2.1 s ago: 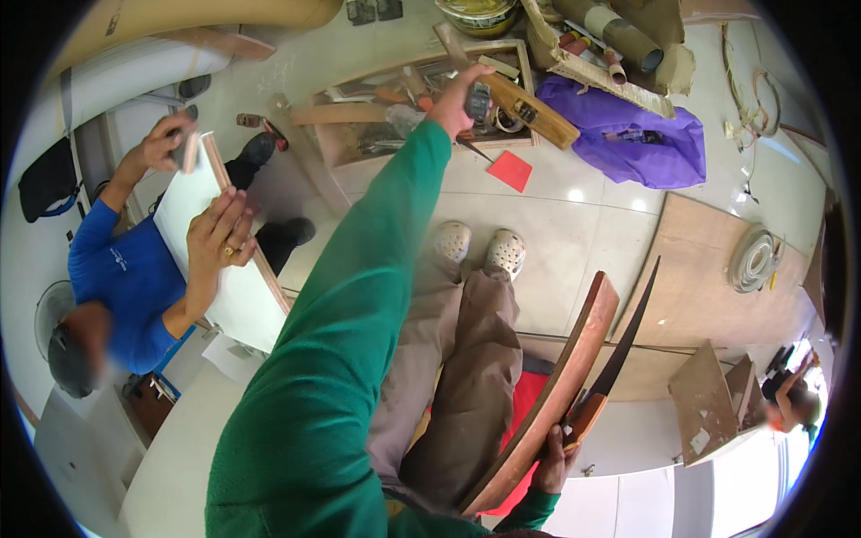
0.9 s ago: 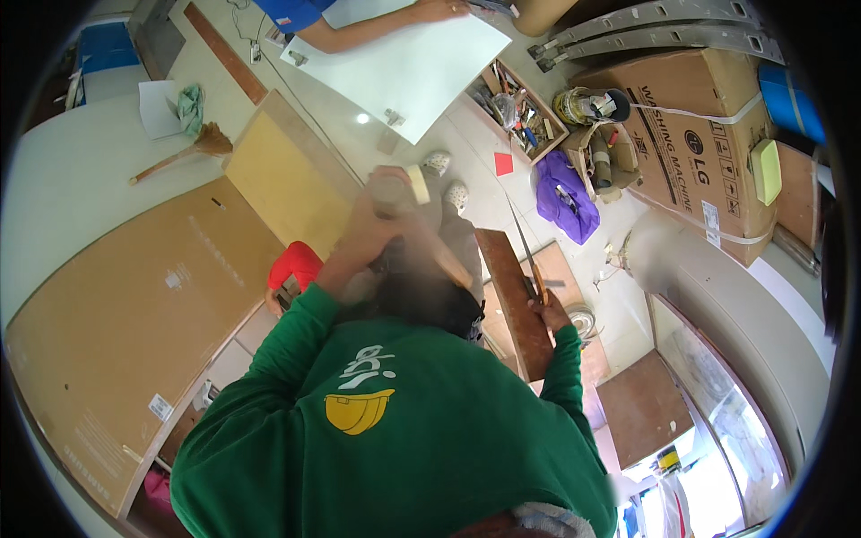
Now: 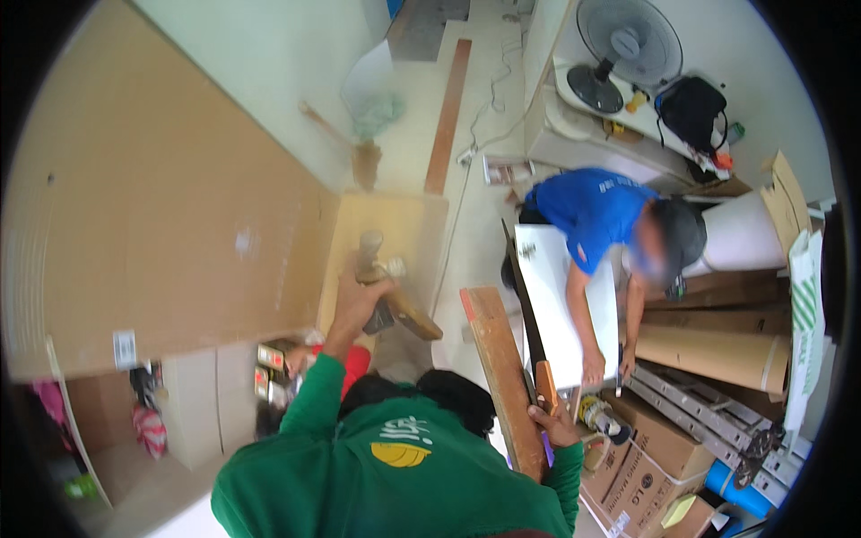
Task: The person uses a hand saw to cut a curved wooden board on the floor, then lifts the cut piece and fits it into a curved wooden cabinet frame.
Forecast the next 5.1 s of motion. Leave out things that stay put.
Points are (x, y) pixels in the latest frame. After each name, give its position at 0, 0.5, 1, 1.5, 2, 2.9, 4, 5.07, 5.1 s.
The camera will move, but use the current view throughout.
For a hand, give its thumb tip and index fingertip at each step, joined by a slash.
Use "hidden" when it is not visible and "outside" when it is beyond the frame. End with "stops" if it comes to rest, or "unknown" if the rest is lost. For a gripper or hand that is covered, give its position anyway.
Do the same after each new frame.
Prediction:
reddish plywood board: (504, 377) (465, 225) (468, 82) (469, 8) outside outside outside outside outside
hand saw with orange handle: (535, 350) (489, 188) (485, 62) (486, 2) outside outside outside outside outside
claw hammer with wooden handle: (369, 256) (335, 120) (359, 25) outside outside outside outside stops
wooden hand plane: (406, 309) (343, 124) (378, 13) outside outside outside hidden outside outside
metal try square: hidden hidden (483, 76) outside outside outside outside outside outside
left hand: (394, 281)/(375, 253) (350, 118)/(343, 103) (375, 20)/(369, 15) outside outside outside outside stops
right hand: (528, 409)/(537, 388) (485, 232)/(498, 216) (482, 75)/(495, 79) (478, 5)/(487, 8) outside outside outside outside outside

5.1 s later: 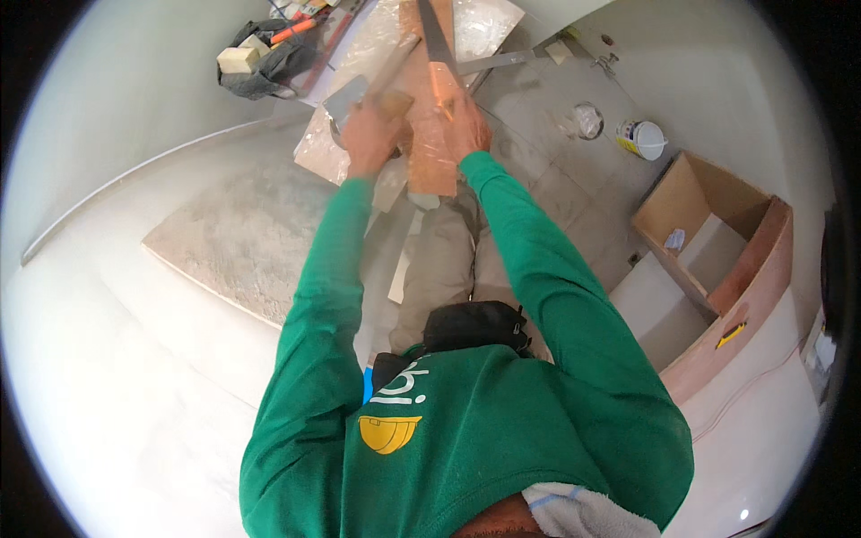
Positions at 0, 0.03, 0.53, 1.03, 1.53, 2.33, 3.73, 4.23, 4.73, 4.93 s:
reddish plywood board: (430, 108) (430, 108) (434, 104) (434, 104) (434, 104) (434, 104) (481, 69) (583, 143) (671, 231) (697, 269)
hand saw with orange handle: (439, 56) (437, 57) (426, 55) (428, 57) (428, 57) (428, 57) (419, 13) (431, 46) stops
wooden hand plane: (393, 108) (393, 107) (386, 121) stops
metal try square: (487, 63) (490, 63) (490, 64) (490, 64) (490, 64) (490, 64) (463, 2) (421, 26) stops
roll of masking tape: hidden hidden hidden (510, 144) (510, 144) (533, 73) hidden (498, 23) stops
left hand: (404, 112)/(377, 98) (401, 111)/(375, 99) (366, 145)/(380, 159) (396, 171)/(375, 156) (377, 172)/(352, 160) (392, 174)/(369, 158) (438, 45)/(431, 23) (497, 70)/(482, 52) (665, 198)/(657, 178) (693, 213)/(687, 200)
right hand: (436, 110)/(456, 99) (436, 111)/(456, 100) (433, 118)/(445, 107) (506, 172)/(510, 170) (499, 172)/(494, 159) (535, 103)/(535, 90) (510, 144)/(519, 131) (604, 242)/(604, 223) (633, 331)/(634, 319) (660, 344)/(663, 338)

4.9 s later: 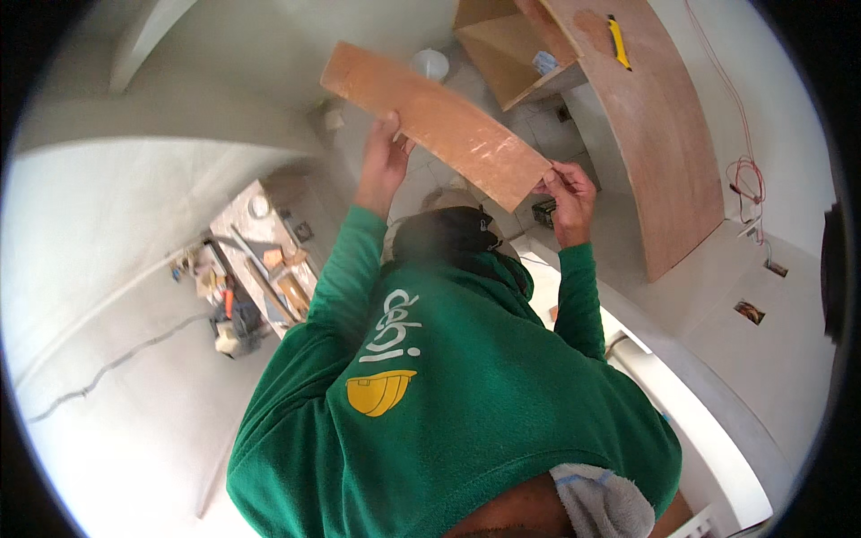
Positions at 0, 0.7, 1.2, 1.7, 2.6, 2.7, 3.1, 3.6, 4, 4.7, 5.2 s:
reddish plywood board: (437, 124) (552, 104) (557, 100) (494, 82) (491, 63) (498, 66) (488, 65) (516, 44) (517, 35) (522, 36) (515, 23)
left hand: (393, 112)/(397, 105) (482, 76)/(484, 76) (497, 69)/(493, 68) (461, 57)/(454, 53) (465, 43)/(462, 42) (471, 46)/(467, 44) (472, 43)/(471, 41) (494, 26)/(502, 25) (496, 18)/(501, 14) (500, 14)/(508, 6) (505, 18)/(512, 10)
right hand: (545, 174)/(544, 165) (632, 138)/(626, 132) (642, 153)/(637, 150) (600, 156)/(581, 160) (538, 133)/(537, 138) (544, 131)/(544, 136) (541, 141)/(536, 150) (524, 104)/(538, 102) (535, 97)/(549, 98) (540, 88)/(541, 87) (547, 89)/(556, 86)

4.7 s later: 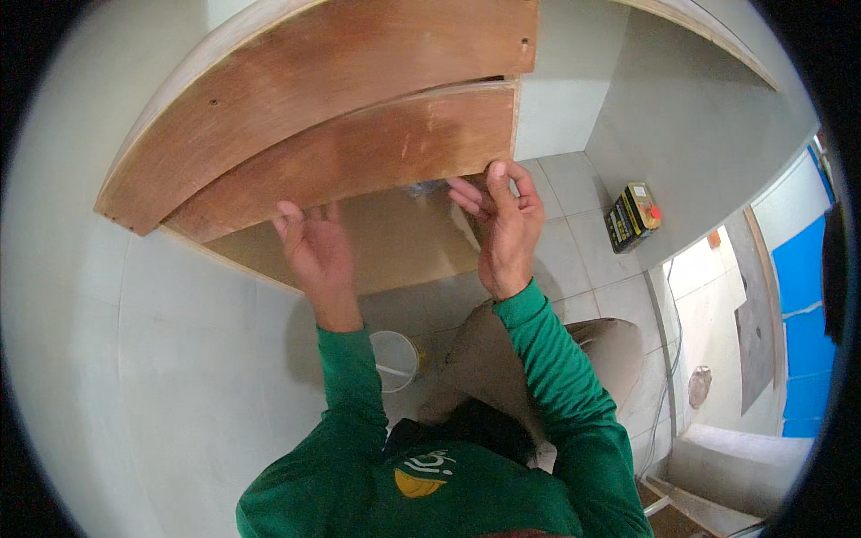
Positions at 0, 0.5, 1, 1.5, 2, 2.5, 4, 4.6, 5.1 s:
reddish plywood board: (350, 155) (327, 156) (346, 147) (356, 137) (340, 132) (330, 132) (292, 145) (310, 134) (324, 126)
left hand: (286, 208)/(273, 185) (296, 197)/(284, 179) (268, 197)/(265, 168) (257, 188)/(263, 160) (234, 175)/(240, 143) (222, 182)/(221, 139) (162, 214)/(162, 178) (158, 206)/(162, 178) (155, 209)/(160, 180)
right hand: (496, 164)/(487, 165) (503, 146)/(488, 131) (471, 138)/(452, 144) (456, 123)/(439, 128) (454, 104)/(438, 85) (453, 91)/(437, 81) (529, 64)/(494, 46) (518, 66)/(470, 49) (516, 78)/(463, 63)

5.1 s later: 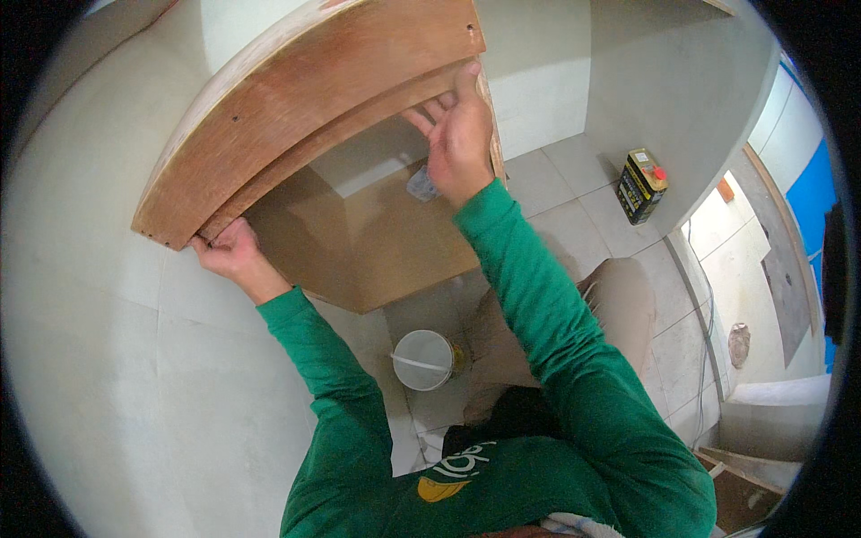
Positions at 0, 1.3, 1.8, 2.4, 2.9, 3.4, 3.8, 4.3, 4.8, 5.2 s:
reddish plywood board: (330, 137) (329, 139) (333, 134) (313, 146) (340, 128) (351, 120) (353, 119) (346, 122) stops
left hand: (186, 233)/(188, 208) (184, 235)/(186, 211) (184, 246)/(188, 220) (246, 216)/(256, 184) (356, 139)/(355, 115) (434, 89)/(423, 71) (448, 84)/(438, 69) (453, 74)/(452, 70) (441, 73)/(448, 83) (438, 74)/(446, 76)
right hand: (480, 62)/(438, 61) (454, 87)/(481, 54) (467, 80)/(486, 52) (489, 68)/(499, 41) (465, 90)/(476, 57) (463, 95)/(474, 56) (468, 97)/(477, 52) (468, 112)/(475, 59) stops

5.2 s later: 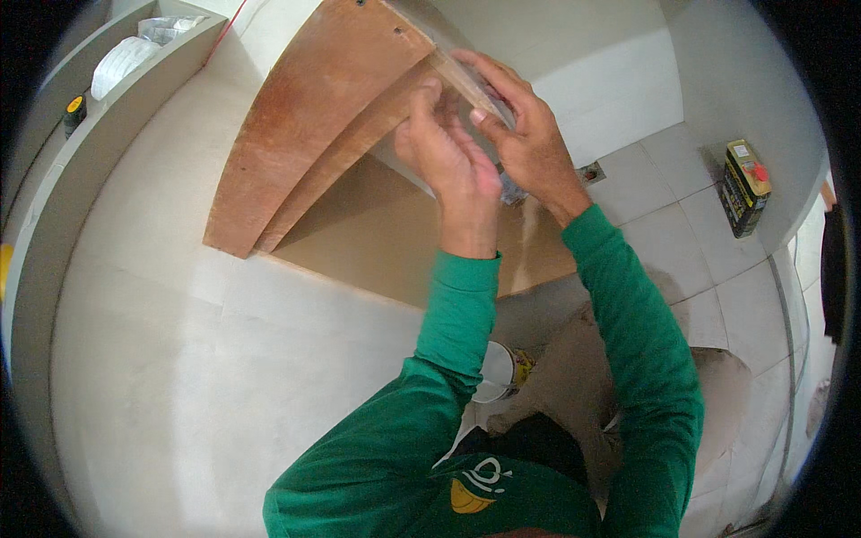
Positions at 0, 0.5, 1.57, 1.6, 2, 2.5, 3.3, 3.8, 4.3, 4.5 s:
reddish plywood board: (336, 155) (338, 155) (338, 172) (339, 171) (335, 170) (330, 173) (340, 160) (345, 156) (367, 139) (369, 139)
left hand: (424, 85)/(437, 83) (427, 85)/(433, 82) (445, 83)/(439, 81) (445, 82)/(440, 81) (445, 76)/(438, 73) (436, 77)/(420, 72) (459, 66)/(439, 59) (368, 178)/(371, 155) (257, 248)/(272, 217) (260, 251)/(270, 225)
right hand: (480, 116)/(462, 56) (480, 112)/(463, 55) (551, 190)/(536, 136) (552, 191)/(537, 136) (545, 195)/(532, 129) (535, 196)/(530, 129) (543, 193)/(537, 128) (544, 188)/(535, 127) (542, 185)/(540, 128) (541, 180)/(537, 130)

